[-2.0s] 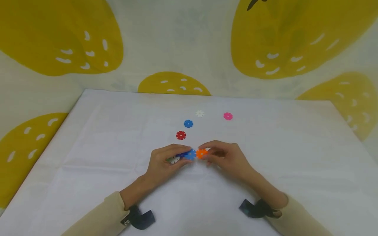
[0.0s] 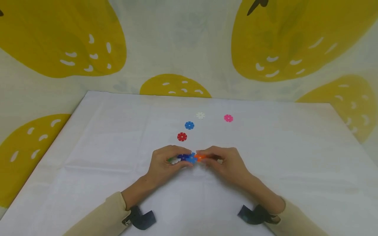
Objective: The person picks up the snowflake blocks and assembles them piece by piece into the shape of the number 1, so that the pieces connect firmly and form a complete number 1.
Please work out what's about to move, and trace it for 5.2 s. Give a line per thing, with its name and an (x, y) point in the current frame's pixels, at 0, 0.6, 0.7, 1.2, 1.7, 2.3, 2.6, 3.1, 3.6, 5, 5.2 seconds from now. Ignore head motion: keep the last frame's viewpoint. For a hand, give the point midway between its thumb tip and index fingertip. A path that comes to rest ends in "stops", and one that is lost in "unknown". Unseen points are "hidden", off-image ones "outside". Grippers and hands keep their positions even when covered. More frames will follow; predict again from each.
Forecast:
chain of interlocked snowflake blocks: (182, 158) (183, 156) (183, 158) (181, 163) stops
right hand: (203, 158) (204, 157) (203, 157) (201, 159) (202, 160) (201, 160) (203, 159) (225, 132) (236, 117) stops

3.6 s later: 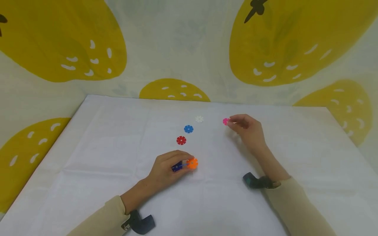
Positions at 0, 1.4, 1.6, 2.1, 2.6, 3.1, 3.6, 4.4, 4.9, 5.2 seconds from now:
pink snowflake block: (227, 122) (228, 121) (228, 121) (228, 121) (232, 122) (228, 129) (219, 136) (203, 154) (201, 157) (200, 158)
right hand: (234, 121) (232, 119) (232, 119) (232, 119) (237, 120) (233, 126) (224, 136) (209, 152) (206, 157) (205, 159)

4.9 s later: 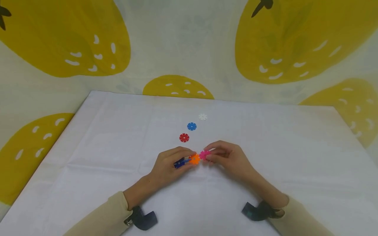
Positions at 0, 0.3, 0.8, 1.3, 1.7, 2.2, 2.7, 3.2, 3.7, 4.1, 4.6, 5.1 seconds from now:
orange snowflake block: (195, 159) (195, 159) (194, 160) (193, 161) (193, 161) (193, 159) (193, 157) (191, 157) (186, 155) (187, 155) (191, 162) (193, 163)
pink snowflake block: (205, 155) (204, 155) (202, 156) (200, 157) (200, 157) (200, 155) (200, 154) (197, 156) (192, 155) (193, 154) (197, 162) (198, 164)
right hand: (210, 155) (208, 157) (207, 158) (206, 161) (204, 161) (205, 157) (207, 154) (204, 155) (200, 152) (202, 149) (200, 136) (192, 133)

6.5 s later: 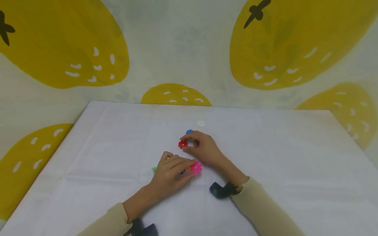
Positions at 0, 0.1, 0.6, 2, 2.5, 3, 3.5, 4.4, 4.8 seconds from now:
chain of interlocked snowflake blocks: (180, 172) (180, 172) (179, 172) (177, 172) (176, 171) (176, 170) (176, 169) (173, 167) (173, 168)
orange snowflake block: (191, 168) (191, 168) (190, 168) (187, 166) (186, 165) (185, 164) (185, 163) hidden hidden
pink snowflake block: (197, 168) (196, 168) (196, 167) (193, 165) (192, 164) (191, 163) (191, 162) (191, 163) (192, 166)
red snowflake block: (183, 144) (183, 144) (183, 145) (195, 142) (201, 149) (203, 155) (200, 160) (198, 162) (198, 164)
left hand: (201, 170) (201, 170) (199, 168) (198, 168) (197, 167) (195, 164) stops
right hand: (186, 145) (186, 145) (185, 145) (199, 140) (205, 148) (207, 154) (205, 160) (205, 165) (204, 168)

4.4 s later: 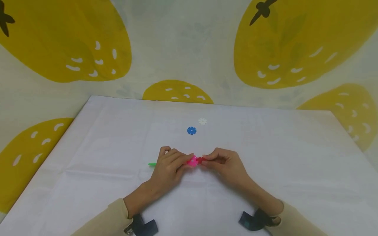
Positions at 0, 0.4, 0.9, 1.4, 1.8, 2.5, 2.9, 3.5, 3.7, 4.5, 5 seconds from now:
right hand: (207, 163) (206, 166) (206, 164) (208, 158) (207, 160) (205, 160) (208, 151) (203, 130) (200, 127) (194, 130) (193, 131)

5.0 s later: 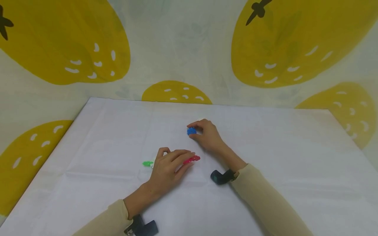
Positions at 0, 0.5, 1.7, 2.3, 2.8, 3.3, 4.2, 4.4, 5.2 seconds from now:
blue snowflake block: (191, 131) (197, 132) (206, 156) (204, 159) (203, 161) (201, 163) stops
right hand: (192, 131) (199, 131) (211, 155) (209, 158) (207, 160) (206, 163) (204, 163) (205, 161) (205, 160)

